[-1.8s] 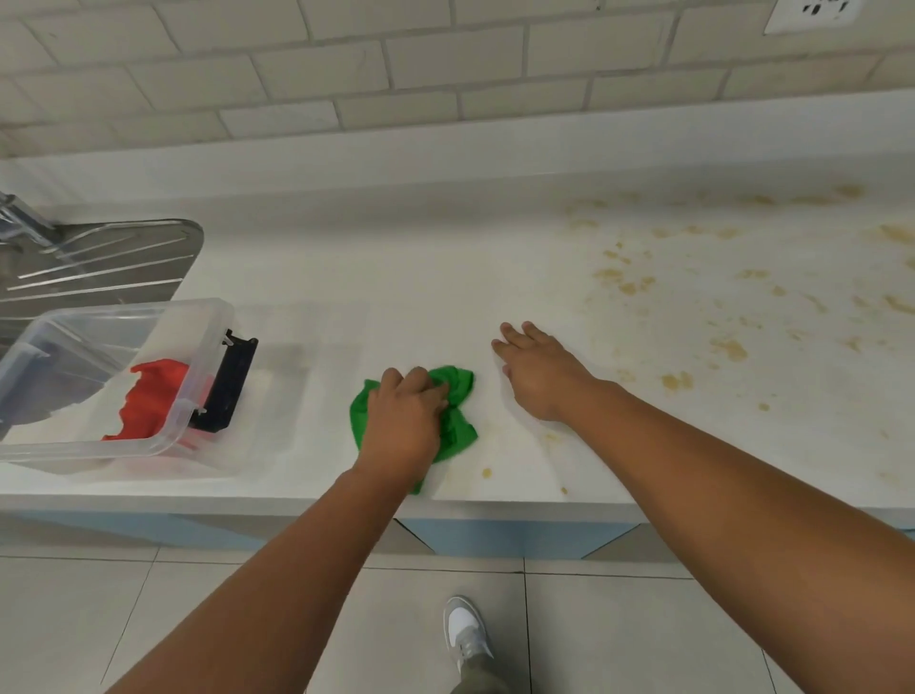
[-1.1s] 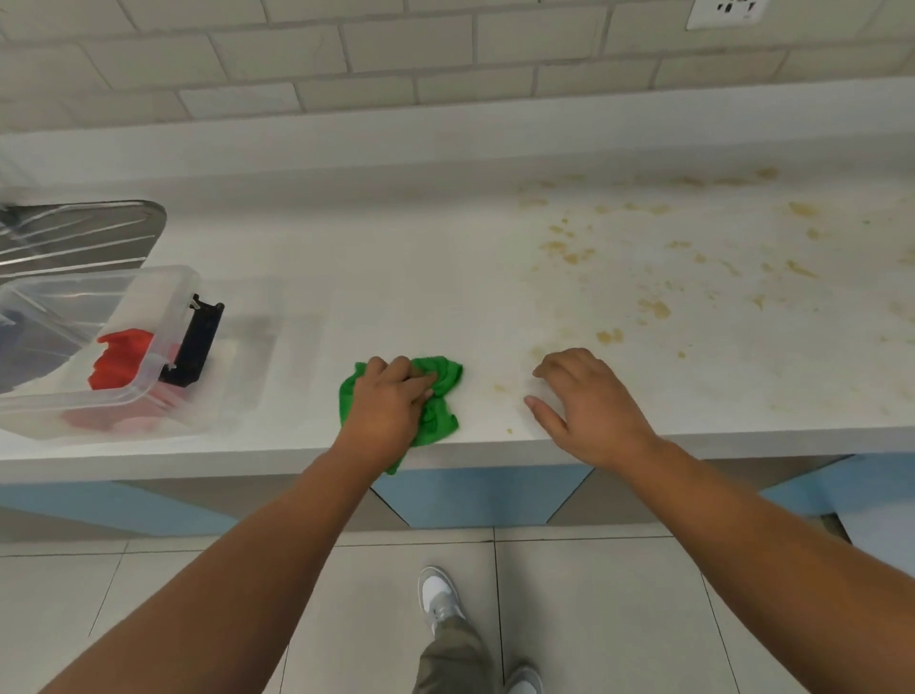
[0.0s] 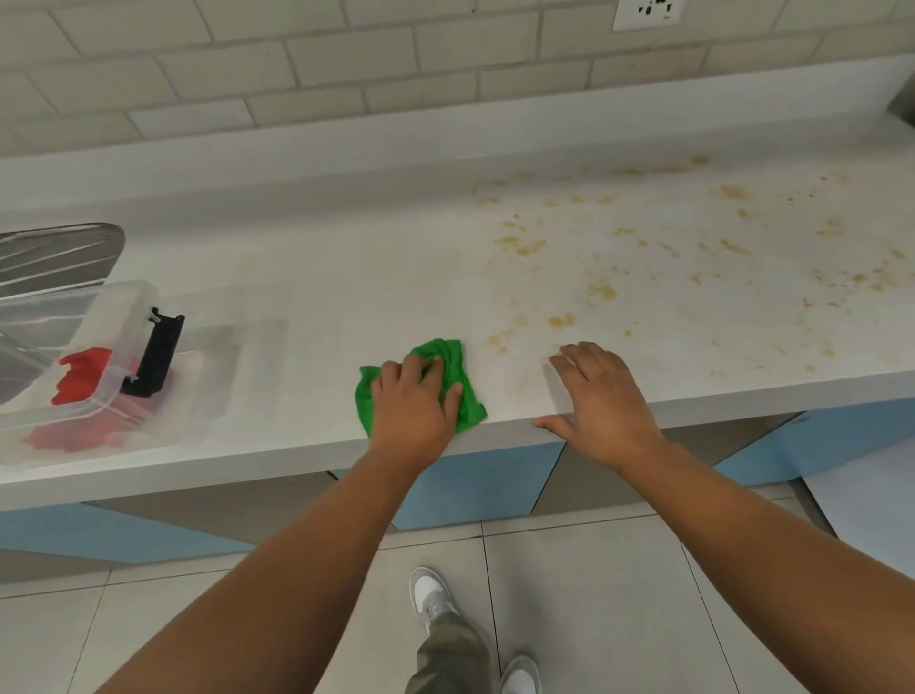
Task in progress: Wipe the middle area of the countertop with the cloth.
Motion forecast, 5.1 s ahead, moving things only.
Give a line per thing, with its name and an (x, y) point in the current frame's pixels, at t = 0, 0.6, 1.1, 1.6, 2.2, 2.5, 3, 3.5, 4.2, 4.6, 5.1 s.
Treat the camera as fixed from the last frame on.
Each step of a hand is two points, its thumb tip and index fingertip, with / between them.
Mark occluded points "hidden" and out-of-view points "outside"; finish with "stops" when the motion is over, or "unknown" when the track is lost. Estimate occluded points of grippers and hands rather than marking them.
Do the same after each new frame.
green cloth: (420, 389) (422, 396) (445, 395) (458, 387) (454, 391) (415, 391) (429, 405) (433, 385) (392, 338) (416, 271) (414, 271)
left hand: (447, 386)/(433, 369) (444, 394)/(442, 378) (465, 393)/(468, 383) (471, 387)/(477, 376) (486, 395)/(479, 371) (423, 389)/(434, 367) (443, 404)/(453, 382) (446, 382)/(454, 360) (402, 334)/(412, 314) (416, 265)/(427, 248) (411, 260)/(426, 241)
right hand: (535, 417)/(556, 354) (613, 417)/(622, 390) (613, 415)/(622, 390) (611, 411)/(618, 387) (606, 421)/(617, 383) (606, 420)/(616, 385) (607, 420)/(614, 391) (518, 335)/(524, 305) (454, 289)/(461, 266) (494, 297)/(506, 275) (505, 287)/(517, 266)

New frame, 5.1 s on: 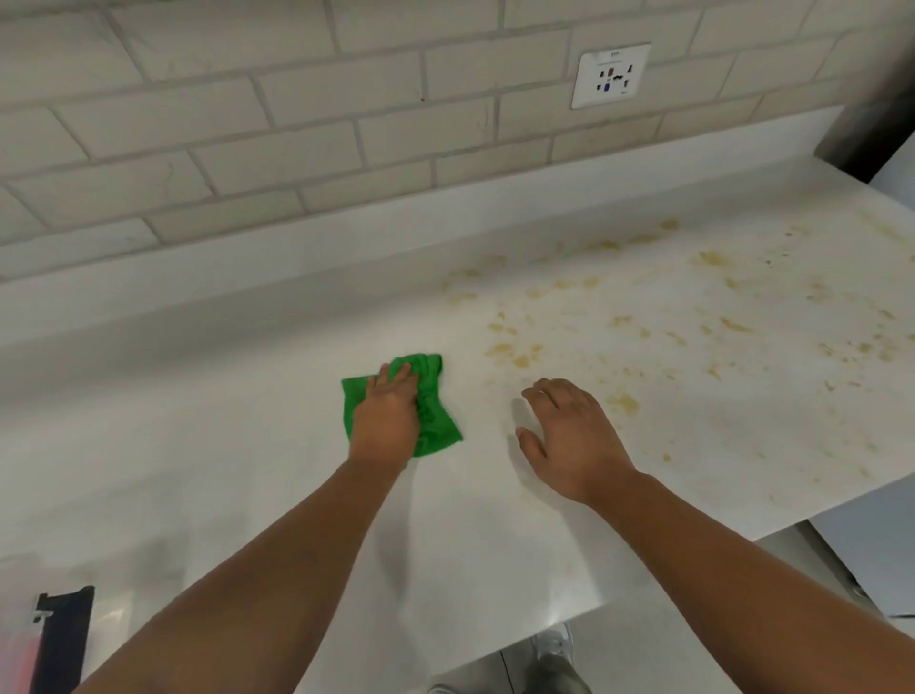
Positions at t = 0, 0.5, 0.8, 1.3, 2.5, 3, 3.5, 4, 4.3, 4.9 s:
green cloth: (400, 406) (475, 433) (483, 419) (477, 363) (482, 346) (456, 300) (472, 293) (446, 307) (471, 284) (471, 303)
left hand: (395, 395)/(407, 365) (382, 384)/(391, 368) (382, 419)/(372, 389) (368, 400)/(363, 368) (385, 362)/(364, 337) (382, 359)/(363, 335) (382, 359)/(364, 336) (380, 357)/(359, 333) stops
right hand: (523, 427)/(527, 391) (452, 427)/(456, 401) (443, 429)/(440, 393) (450, 367)/(440, 344) (449, 348)/(449, 326) (424, 298)/(420, 281) (445, 299)/(435, 286) (421, 319)/(407, 304) (440, 288)/(433, 274) (448, 310)/(432, 296)

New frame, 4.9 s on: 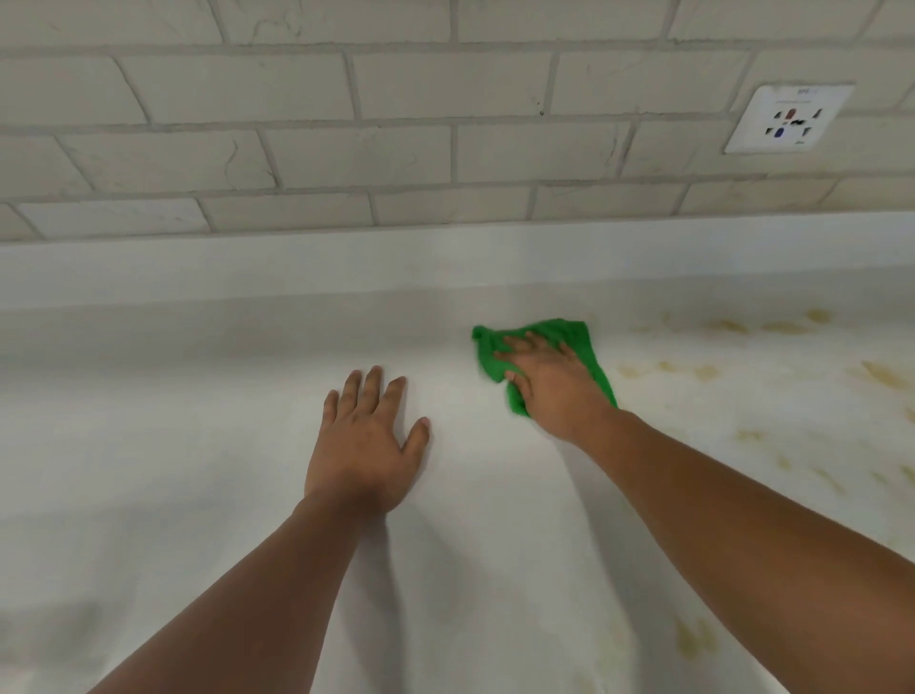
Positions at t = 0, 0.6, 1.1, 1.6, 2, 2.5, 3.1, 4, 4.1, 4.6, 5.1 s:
green cloth: (545, 368) (503, 367) (473, 313) (463, 328) (430, 347) (474, 325) (466, 540) outside outside outside outside
left hand: (421, 417)/(398, 373) (418, 419)/(396, 375) (326, 406)/(304, 379) (329, 415)/(305, 376) (327, 414)/(307, 374) (327, 414)/(306, 375) (292, 472)/(298, 455) outside outside outside outside
right hand: (514, 371)/(497, 349) (477, 376)/(451, 356) (447, 314)/(436, 289) (433, 328)/(417, 301) (404, 357)/(379, 337) (440, 328)/(435, 308) (422, 567)/(394, 535) outside outside outside outside

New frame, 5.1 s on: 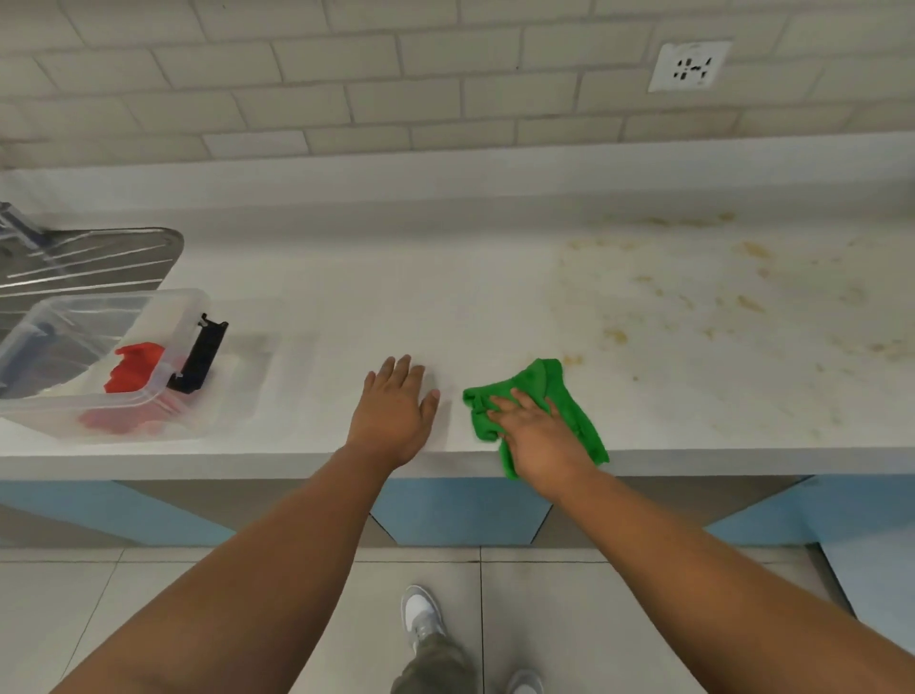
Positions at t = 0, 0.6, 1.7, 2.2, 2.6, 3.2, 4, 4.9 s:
green cloth: (535, 416) (630, 381) (609, 365) (586, 374) (511, 341) (483, 323) (553, 422) (589, 429)
left hand: (431, 390)/(416, 365) (488, 379)/(476, 344) (473, 372)/(455, 334) (455, 370)/(428, 347) (385, 356)/(363, 332) (382, 355)/(362, 329) (395, 378)/(374, 346) (394, 378)/(372, 353)
right hand: (514, 432)/(487, 404) (597, 375)/(587, 355) (573, 362)/(568, 341) (560, 379)/(544, 361) (479, 342)/(469, 326) (456, 327)/(441, 314) (519, 435)/(500, 417) (558, 439)/(543, 415)

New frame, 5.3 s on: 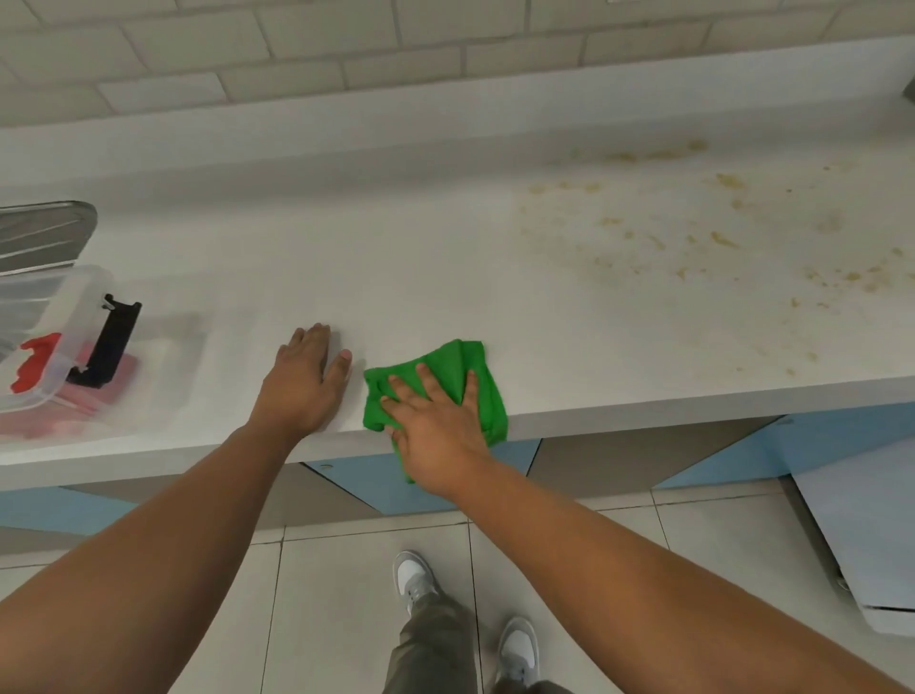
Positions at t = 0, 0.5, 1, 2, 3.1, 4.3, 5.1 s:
green cloth: (436, 402) (441, 401) (436, 313) (488, 332) (509, 235) (483, 229) (554, 254)
left hand: (342, 352)/(326, 330) (491, 408)/(488, 362) (465, 287)/(464, 264) (523, 322)/(524, 293) (538, 229)/(542, 206) (510, 224)/(517, 204) (583, 250)/(596, 227)
right hand: (389, 428)/(384, 399) (573, 362)/(575, 345) (552, 346)/(560, 309) (560, 332)/(563, 322) (569, 330)/(592, 312) (563, 328)/(594, 306) (578, 323)/(616, 306)

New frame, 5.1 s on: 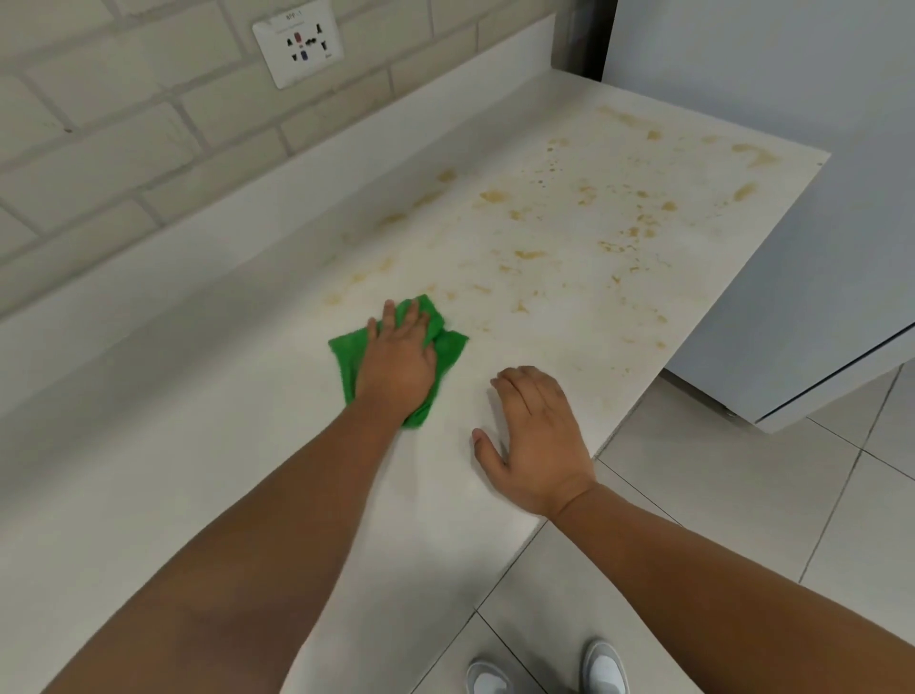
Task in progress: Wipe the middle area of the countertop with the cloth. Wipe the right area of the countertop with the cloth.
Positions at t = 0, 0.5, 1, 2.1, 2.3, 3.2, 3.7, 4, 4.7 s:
green cloth: (399, 359) (339, 364) (310, 425) (326, 325) (264, 371) (277, 312) (280, 314) (360, 298) (286, 284)
left hand: (425, 341)/(419, 309) (365, 346)/(356, 319) (340, 407)/(340, 376) (350, 337)/(337, 329) (287, 383)/(265, 369) (299, 299)/(280, 286) (300, 303)/(281, 289) (381, 289)/(368, 272) (248, 355)/(230, 342)
right hand: (479, 430)/(497, 385) (473, 430)/(492, 383) (471, 427)/(487, 378) (400, 365)/(396, 342) (396, 369)/(394, 342) (400, 365)/(394, 341) (402, 362)/(395, 339) (405, 356)/(396, 339) (313, 319)/(277, 303)

